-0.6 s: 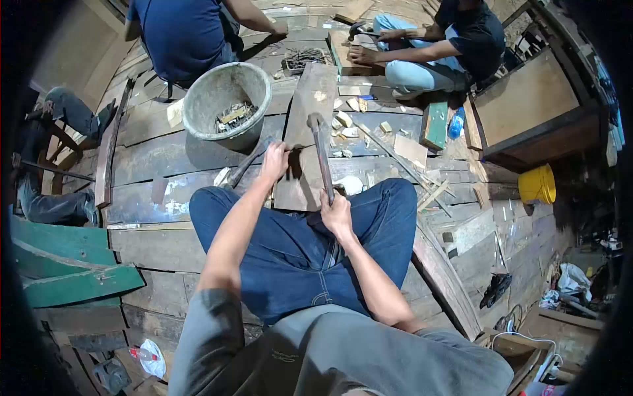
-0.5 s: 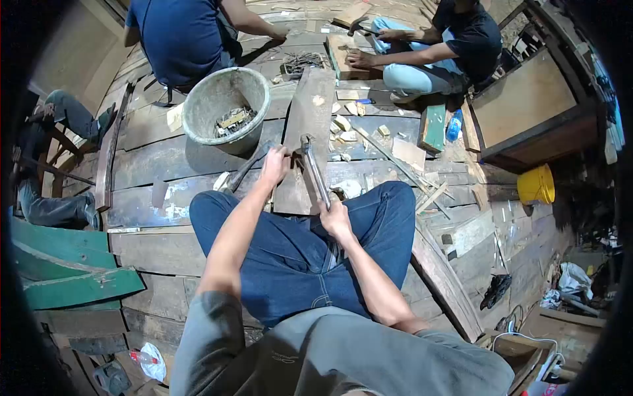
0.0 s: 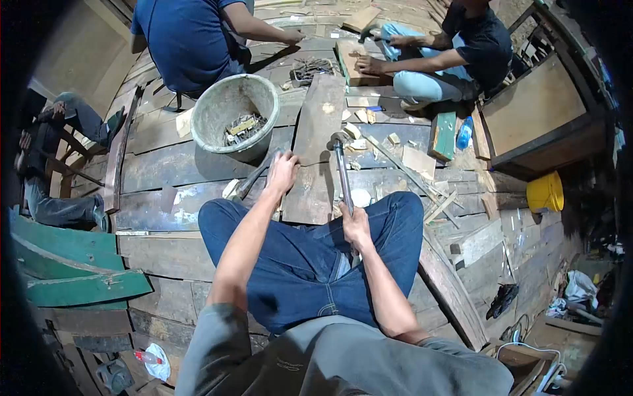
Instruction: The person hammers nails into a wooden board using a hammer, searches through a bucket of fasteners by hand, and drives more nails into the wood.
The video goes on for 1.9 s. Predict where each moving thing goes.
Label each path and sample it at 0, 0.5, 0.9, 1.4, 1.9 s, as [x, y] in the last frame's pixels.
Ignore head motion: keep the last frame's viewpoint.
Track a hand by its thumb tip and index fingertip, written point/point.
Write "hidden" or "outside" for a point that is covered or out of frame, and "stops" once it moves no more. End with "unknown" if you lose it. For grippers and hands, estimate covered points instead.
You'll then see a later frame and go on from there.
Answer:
metal-handled claw hammer: [343, 176] [345, 181] [352, 179] stops
long bent rusty nail: [306, 164] [312, 163] [318, 166] stops
left hand: [298, 166]/[296, 162] [302, 164]/[300, 162] [306, 170]/[327, 157] [315, 171]/[313, 164] [308, 171]/[307, 167]

